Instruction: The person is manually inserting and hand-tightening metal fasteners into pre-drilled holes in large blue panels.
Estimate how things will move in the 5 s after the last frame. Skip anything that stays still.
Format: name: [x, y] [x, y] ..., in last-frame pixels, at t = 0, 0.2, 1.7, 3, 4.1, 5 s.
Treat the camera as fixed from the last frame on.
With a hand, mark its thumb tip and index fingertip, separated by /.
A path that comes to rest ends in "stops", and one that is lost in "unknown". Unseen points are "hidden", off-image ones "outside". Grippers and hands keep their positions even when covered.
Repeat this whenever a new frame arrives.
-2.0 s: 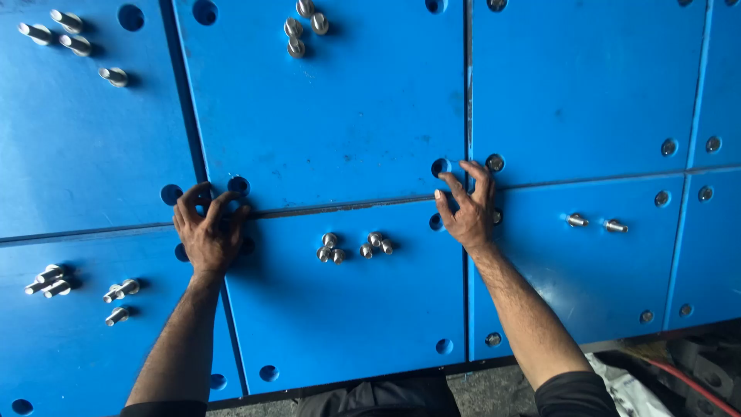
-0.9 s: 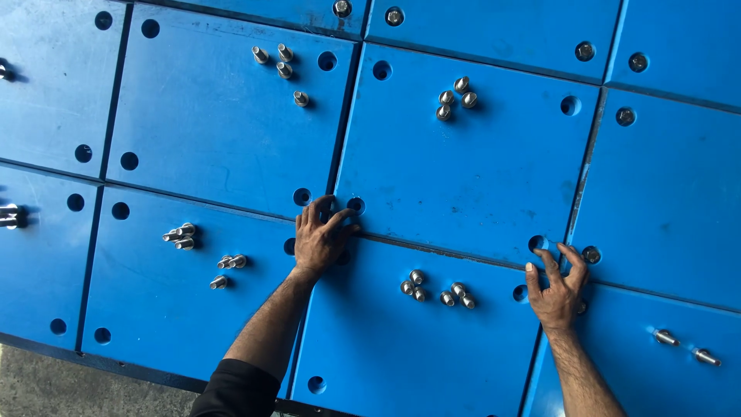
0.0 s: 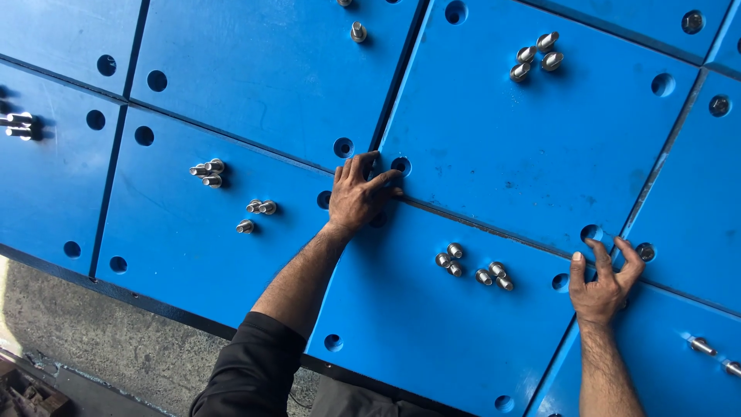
silver metal bolt: [551, 61] [551, 61] [551, 61] [684, 89] [699, 95] [731, 65]
left hand: [399, 196]/[398, 172] [401, 192]/[399, 170] [402, 176]/[404, 157] [415, 163]/[409, 130] [424, 168]/[418, 136] [425, 149]/[416, 116]
right hand: [575, 252]/[585, 245] [579, 249]/[587, 242] [577, 261]/[594, 251] [681, 80]/[694, 73] [704, 86]/[740, 84] [739, 35]/outside

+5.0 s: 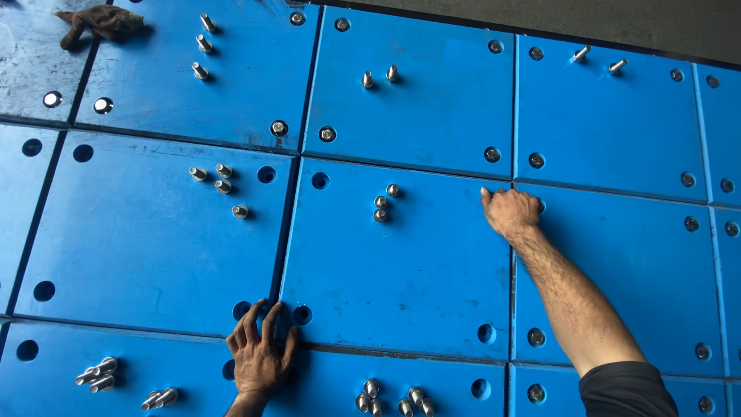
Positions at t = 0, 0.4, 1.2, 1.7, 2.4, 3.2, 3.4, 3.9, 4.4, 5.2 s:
silver metal bolt: [394, 190] [394, 190] [407, 192] [348, 193] [344, 198] [352, 196] [352, 194] [354, 196] [358, 200] [354, 205]
left hand: [294, 333]/[278, 305] [303, 330]/[286, 301] [314, 343]/[298, 314] [322, 350]/[293, 315] [322, 350]/[294, 313] [322, 352]/[295, 314] stops
right hand: [486, 197]/[504, 208] [493, 202]/[515, 192] [402, 199]/[401, 189] [350, 195]/[341, 183] [339, 206]/[336, 195] [342, 202]/[346, 188] [338, 201]/[347, 188] [335, 200]/[355, 193] [339, 203]/[362, 197] [335, 206]/[354, 200]

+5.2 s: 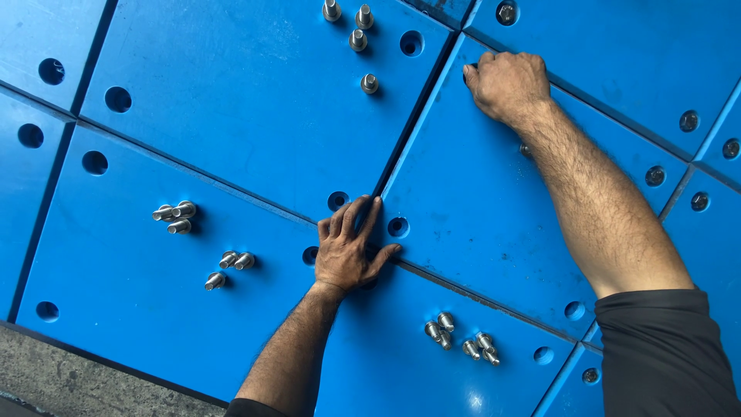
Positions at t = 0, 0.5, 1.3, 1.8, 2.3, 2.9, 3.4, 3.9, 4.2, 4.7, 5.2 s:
silver metal bolt: [655, 176] [655, 176] [653, 189] [616, 180] stops
silver metal bolt: [470, 71] [470, 71] [449, 80] stops
silver metal bolt: [524, 149] [524, 149] [524, 149] [524, 149] [437, 202] [346, 235] [351, 230] [353, 225] [354, 222] [346, 230] [349, 225]
left hand: [398, 250]/[378, 200] [399, 248]/[379, 199] [399, 247]/[384, 198] [394, 246]/[378, 197] [380, 262]/[353, 200] [351, 268]/[325, 211] [346, 261]/[324, 205] [342, 259]/[323, 205] stops
right hand: [468, 73]/[494, 72] [472, 73]/[492, 50] [659, 192]/[677, 182] [551, 170]/[571, 163] [435, 200]/[448, 194] [350, 247]/[346, 231] [346, 243]/[359, 227] [343, 228]/[368, 235] [344, 227]/[367, 232] [335, 236]/[360, 228] [340, 233]/[365, 240]

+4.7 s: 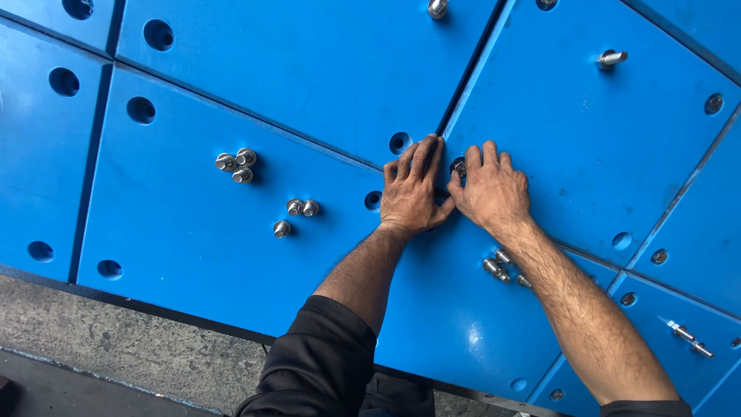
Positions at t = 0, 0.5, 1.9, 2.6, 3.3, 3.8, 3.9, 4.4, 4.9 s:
silver metal bolt: [459, 168] [453, 163] [449, 159] [444, 162] stops
silver metal bolt: [611, 58] [611, 58] [611, 58] [611, 58] [573, 64] [584, 239] [576, 241] [550, 233] [554, 232]
right hand: [453, 175]/[476, 164] [450, 172]/[471, 178] [448, 167]/[467, 160] [446, 165]/[466, 160] [605, 66]/[619, 71] [627, 256]/[635, 244] [622, 259]/[629, 247] [597, 259]/[609, 249] [604, 260]/[613, 251]

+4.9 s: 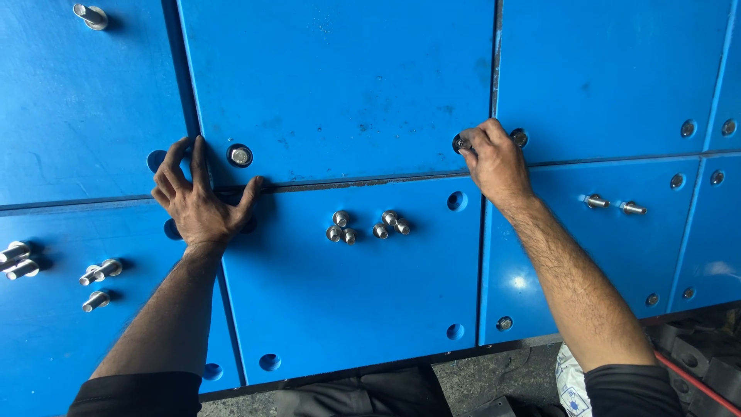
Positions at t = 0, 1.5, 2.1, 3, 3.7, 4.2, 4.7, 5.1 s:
silver metal bolt: [463, 144] [452, 143] [450, 143] [449, 143] [450, 142] [448, 146] [395, 193] [395, 193]
left hand: [260, 184]/[200, 138] [250, 182]/[193, 142] [247, 180]/[192, 143] [248, 182]/[195, 144] [245, 180]/[193, 142] [243, 181]/[190, 142] [241, 179]/[190, 144] [214, 314]/[190, 302]
right hand: [462, 152]/[465, 138] [453, 146]/[469, 135] [451, 148]/[474, 143] [453, 144]/[474, 150] [454, 148]/[476, 150] [453, 147]/[473, 143] [465, 210]/[484, 206] [405, 181]/[424, 169]

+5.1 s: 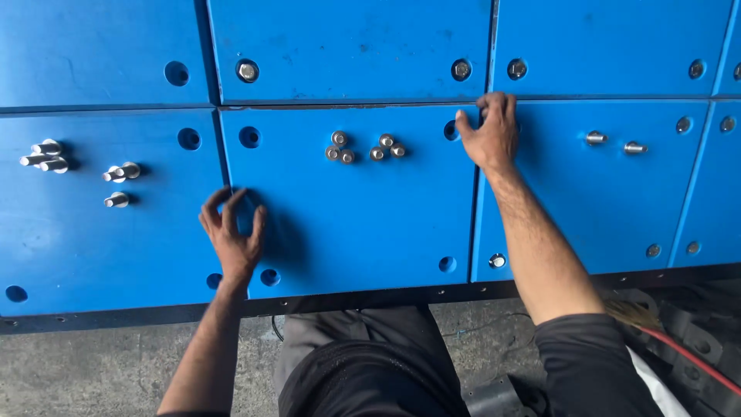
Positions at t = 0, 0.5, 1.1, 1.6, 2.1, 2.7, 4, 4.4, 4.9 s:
blue plastic panel: [352, 199] [352, 199] [374, 232] [375, 229] [375, 225] [386, 227] [362, 228] [371, 207] [359, 193]
left hand: [263, 208]/[244, 191] [287, 308]/[268, 281] [305, 329]/[283, 277] [300, 326]/[294, 288] [296, 307]/[294, 305] [303, 313]/[303, 310] [288, 306]/[269, 275] [288, 294]/[284, 277] [287, 284]/[280, 271]
right hand: [460, 115]/[481, 104] [470, 111]/[480, 98] [485, 159]/[510, 132] [489, 161]/[513, 132] [492, 160]/[518, 132] [503, 161]/[529, 133] [450, 303]/[461, 283] [451, 282]/[465, 265] [445, 280]/[455, 264]

